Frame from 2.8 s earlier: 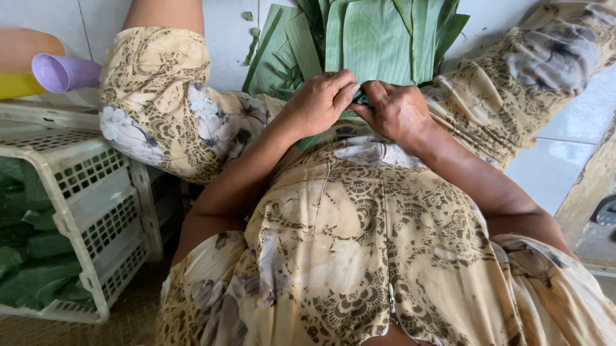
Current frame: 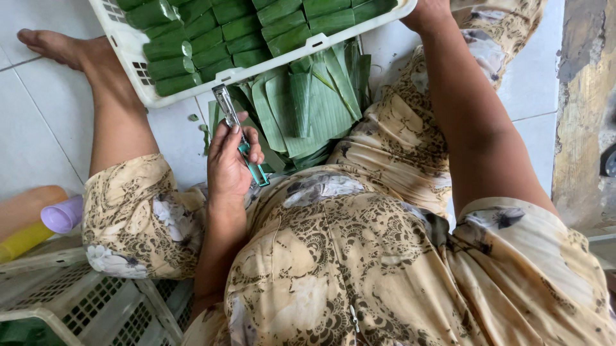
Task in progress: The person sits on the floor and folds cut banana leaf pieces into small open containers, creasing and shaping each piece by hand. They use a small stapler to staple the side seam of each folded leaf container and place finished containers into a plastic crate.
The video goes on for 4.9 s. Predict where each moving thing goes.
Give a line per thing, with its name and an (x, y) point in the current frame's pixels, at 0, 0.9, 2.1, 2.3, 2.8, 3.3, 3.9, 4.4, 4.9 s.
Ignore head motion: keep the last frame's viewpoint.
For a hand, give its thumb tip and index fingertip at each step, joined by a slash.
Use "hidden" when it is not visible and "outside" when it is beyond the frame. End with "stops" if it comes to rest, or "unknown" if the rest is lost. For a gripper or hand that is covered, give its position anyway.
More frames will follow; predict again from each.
small teal and metal stapler: (241, 135) (244, 138) (269, 127) (283, 149) (278, 167) (290, 161) (291, 165) (285, 167) (279, 172)
left hand: (234, 128)/(242, 117) (239, 131)/(248, 119) (266, 119)/(280, 118) (281, 141)/(281, 100) (283, 147)/(292, 105) (297, 143)/(309, 111) (302, 142)/(314, 117) (291, 150)/(302, 108) (284, 161)/(297, 113)

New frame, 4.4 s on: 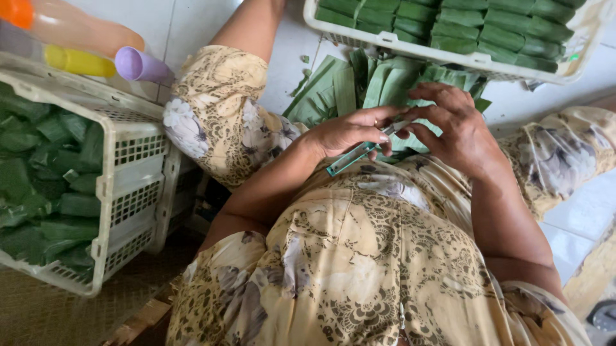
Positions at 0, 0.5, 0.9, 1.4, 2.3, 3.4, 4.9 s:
small teal and metal stapler: (366, 147) (363, 147) (363, 147) (363, 148) (348, 132) (382, 112) (456, 127)
left hand: (385, 136)/(409, 109) (377, 139)/(406, 109) (376, 141)/(406, 112) (377, 145)/(405, 115) (354, 106)/(360, 100) (370, 114)/(379, 105) (421, 115)/(404, 79)
right hand: (412, 128)/(407, 116) (407, 132)/(406, 118) (406, 131)/(404, 118) (406, 132)/(405, 117) (402, 131)/(394, 112) (385, 97)/(375, 94) (449, 111)/(445, 104)

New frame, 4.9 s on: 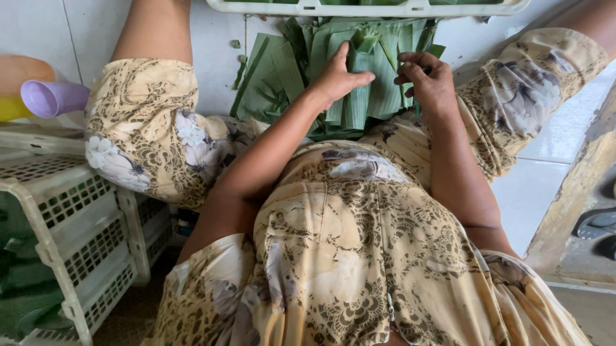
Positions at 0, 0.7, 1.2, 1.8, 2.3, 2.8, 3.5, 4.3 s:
small teal and metal stapler: (416, 79) (377, 95) (356, 115) (358, 121) (368, 104) (388, 99) (391, 105) (381, 122)
rolled banana leaf parcel: (359, 85) (343, 125) (328, 121) (320, 147) (319, 138) (331, 81) (351, 122) (348, 135)
left hand: (378, 74)/(353, 36) (359, 114)/(349, 92) (331, 80)/(338, 90) (344, 111)/(337, 109) (329, 101)/(335, 110) (293, 86)/(325, 63) (353, 104)/(354, 99) (346, 116)/(342, 98)
right hand: (405, 63)/(401, 56) (357, 92)/(362, 87) (350, 118)/(348, 102) (343, 136)/(355, 106) (356, 112)/(357, 82) (368, 106)/(374, 70) (367, 102)/(371, 90) (358, 120)/(360, 113)

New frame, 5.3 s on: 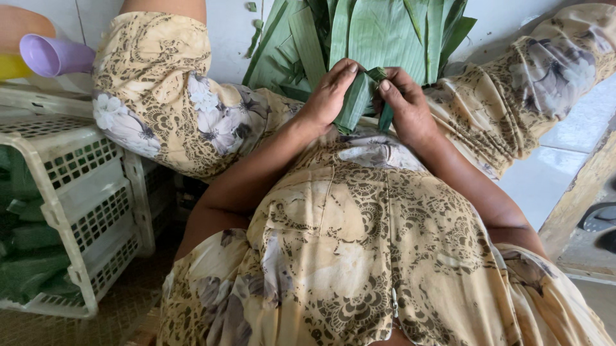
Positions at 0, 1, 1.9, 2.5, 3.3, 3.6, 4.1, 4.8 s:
small teal and metal stapler: (387, 111) (367, 101) (391, 74) (365, 63) (336, 52) (354, 47) (375, 34) (416, 8)
rolled banana leaf parcel: (355, 100) (336, 126) hidden hidden hidden hidden hidden hidden
banana leaf strip: (271, 44) (271, 44) (271, 44) (287, 37) (299, 8) (303, 33) (327, 19) (380, 7)
left hand: (352, 67)/(364, 77) (359, 90)/(356, 88) outside (280, 30)/(267, 13) (299, 16)/(284, 10) (290, 1)/outside (318, 22)/(319, 18) (312, 23)/outside
right hand: (383, 83)/(378, 79) (358, 115)/(373, 94) (382, 74)/(385, 50) (331, 66)/(334, 63) (324, 57)/(334, 44) (330, 49)/(335, 46) (341, 49)/(342, 11) outside/(392, 1)

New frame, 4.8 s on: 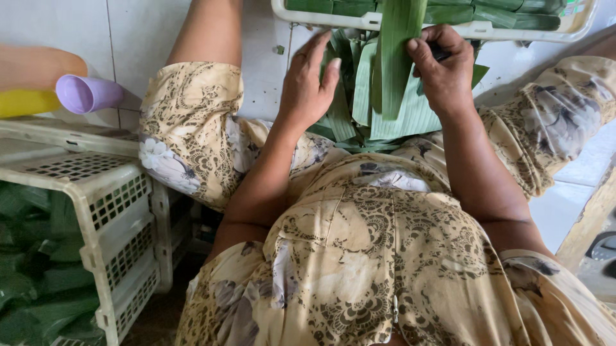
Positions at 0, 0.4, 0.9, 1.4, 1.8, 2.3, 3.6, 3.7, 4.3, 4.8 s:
small teal and metal stapler: (433, 56) (375, 10) (379, 6) (384, 1) (400, 47) (414, 88) (411, 107) (424, 95) (434, 98) (412, 106)
banana leaf strip: (398, 53) (326, 60) (317, 62) (333, 68) (351, 87) (381, 64) (388, 102) (401, 96) (409, 94) hidden
small banana leaf roll: hidden hidden hidden (355, 18) (359, 71) (377, 88) (387, 100) (401, 93) (408, 91) hidden
wide banana leaf sheet: (406, 104) (406, 104) (406, 104) (406, 104) (406, 104) (406, 104) (406, 104) (406, 104) (395, 95) (414, 106)
left hand: (335, 66)/(331, 35) (320, 60)/(325, 55) (307, 51)/(319, 42) (319, 50)/(334, 41) (345, 59)/(353, 52) (366, 71)/(376, 67) (374, 89)/(366, 92) (364, 84)/(356, 90) (354, 81)/(367, 75) (389, 114)/(388, 97)
right hand: (405, 44)/(410, 49) (361, 5)/(363, 7) unknown

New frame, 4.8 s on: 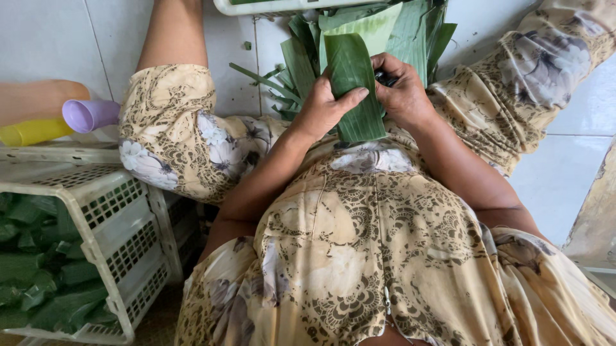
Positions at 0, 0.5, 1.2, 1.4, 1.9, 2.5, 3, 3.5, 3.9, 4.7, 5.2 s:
small teal and metal stapler: (385, 78) (372, 92) (391, 94) (396, 99) (392, 103) (399, 94) (398, 93) (399, 106) (381, 109) (368, 116) (421, 88)
wide banana leaf sheet: (358, 75) (349, 57) (351, 84) (359, 97) (356, 114) (358, 119) (359, 126) (351, 114) (335, 133) (329, 139) (351, 83)
left hand: (361, 90)/(359, 73) (353, 81)/(345, 61) (356, 87)/(347, 67) (368, 94)/(359, 68) (357, 81)/(361, 73) (362, 88)/(348, 70) (368, 89)/(354, 95) (350, 69)/(367, 76) (360, 89)/(352, 95) (357, 100)/(351, 107) (305, 62)/(346, 54)
right hand: (362, 80)/(363, 71) (352, 99)/(355, 71) (368, 91)/(372, 80) (371, 66)/(375, 60) (372, 72)/(380, 69) (372, 91)/(376, 86) (375, 88)/(376, 82) (387, 82)/(390, 82) (364, 125)/(378, 84) (360, 127)/(374, 110) (397, 90)/(403, 64)

